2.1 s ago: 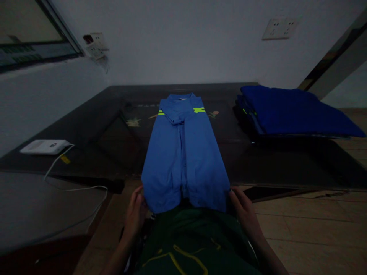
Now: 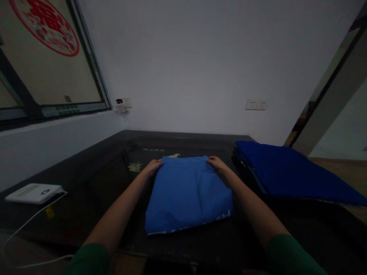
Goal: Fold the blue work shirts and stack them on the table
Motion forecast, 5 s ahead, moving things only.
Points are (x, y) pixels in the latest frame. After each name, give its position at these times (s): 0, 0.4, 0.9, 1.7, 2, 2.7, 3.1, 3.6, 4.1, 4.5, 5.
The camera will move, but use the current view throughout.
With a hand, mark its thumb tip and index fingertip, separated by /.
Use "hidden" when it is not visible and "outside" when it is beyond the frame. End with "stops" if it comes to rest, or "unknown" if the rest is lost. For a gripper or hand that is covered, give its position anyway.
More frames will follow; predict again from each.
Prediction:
light blue work shirt with reflective stripes: (188, 193) (187, 191) (189, 193) (193, 189) (190, 189) (188, 191) (188, 188) stops
left hand: (167, 165)/(166, 166) (165, 163)/(164, 154) (208, 168)/(211, 164) (189, 158)/(192, 155) (159, 159)/(158, 157) (163, 161)/(162, 161) (166, 160)/(166, 156) (174, 168)/(174, 161) (184, 204)/(192, 192) (174, 212)/(181, 198) (182, 231)/(190, 209)
right hand: (206, 162)/(207, 161) (209, 163)/(208, 154) (229, 185)/(225, 178) (231, 186)/(227, 178) (209, 160)/(209, 157) (202, 158)/(202, 156) (201, 156)/(201, 150) (198, 164)/(201, 159) (196, 186)/(193, 176) (208, 194)/(205, 181) (206, 219)/(198, 198)

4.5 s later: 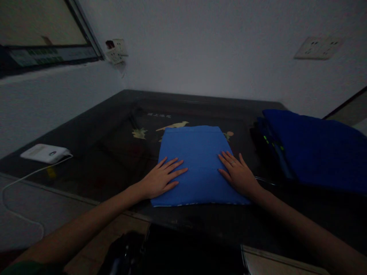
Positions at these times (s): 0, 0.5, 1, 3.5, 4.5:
light blue work shirt with reflective stripes: (196, 167) (196, 167) (196, 167) (341, 150) (335, 151)
left hand: (180, 184)/(188, 171) (186, 203)/(197, 184) (213, 209)/(221, 186) (292, 120)/(286, 112) (339, 178)/(340, 163)
right hand: (219, 169)/(216, 155) (213, 193)/(207, 174) (225, 192)/(218, 173) outside (346, 159)/(337, 154)

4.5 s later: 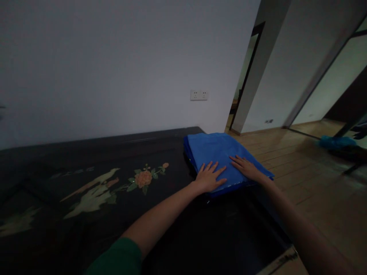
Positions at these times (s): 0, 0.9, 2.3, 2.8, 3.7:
left hand: (229, 181)/(227, 168) (115, 241)/(118, 255) (123, 246)/(116, 263) (123, 247)/(115, 265) (124, 247)/(118, 263)
right hand: (231, 162)/(227, 159) (115, 239)/(126, 251) (126, 245)/(128, 251) stops

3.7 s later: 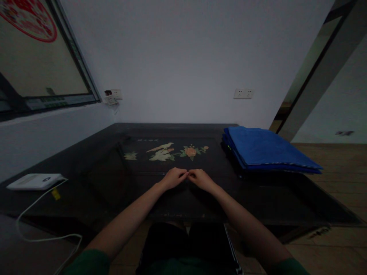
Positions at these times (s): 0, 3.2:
left hand: (188, 174)/(185, 181) (194, 173)/(192, 180)

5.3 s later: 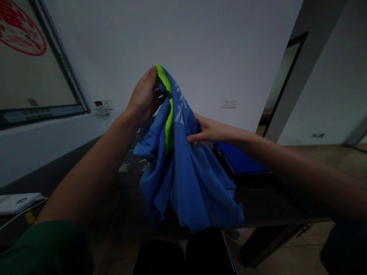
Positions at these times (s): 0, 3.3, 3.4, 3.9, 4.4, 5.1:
light blue work shirt with reflective stripes: (181, 164) (98, 160) stops
dark blue work shirt with Anji logo: (244, 160) hidden (249, 152) (223, 147) (214, 185) (209, 187)
left hand: (153, 69)/(165, 74) (130, 159)/(130, 154) (143, 159)/(145, 153) (207, 169)/(196, 146) (195, 171)/(192, 165) (183, 156)/(180, 166)

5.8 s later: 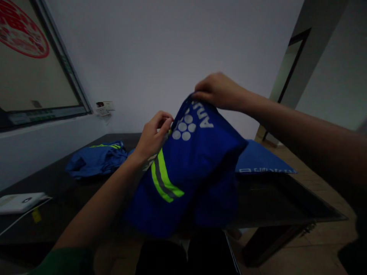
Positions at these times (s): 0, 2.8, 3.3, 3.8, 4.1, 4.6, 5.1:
dark blue work shirt with Anji logo: (186, 168) hidden (120, 150) (123, 149) stops
light blue work shirt with reflective stripes: (261, 160) (261, 160) (261, 160) (248, 152) (245, 147) (233, 134) (197, 182)
right hand: (190, 94)/(205, 96) (206, 157)/(210, 162) (251, 156)/(257, 159) (249, 156)/(255, 158) unknown

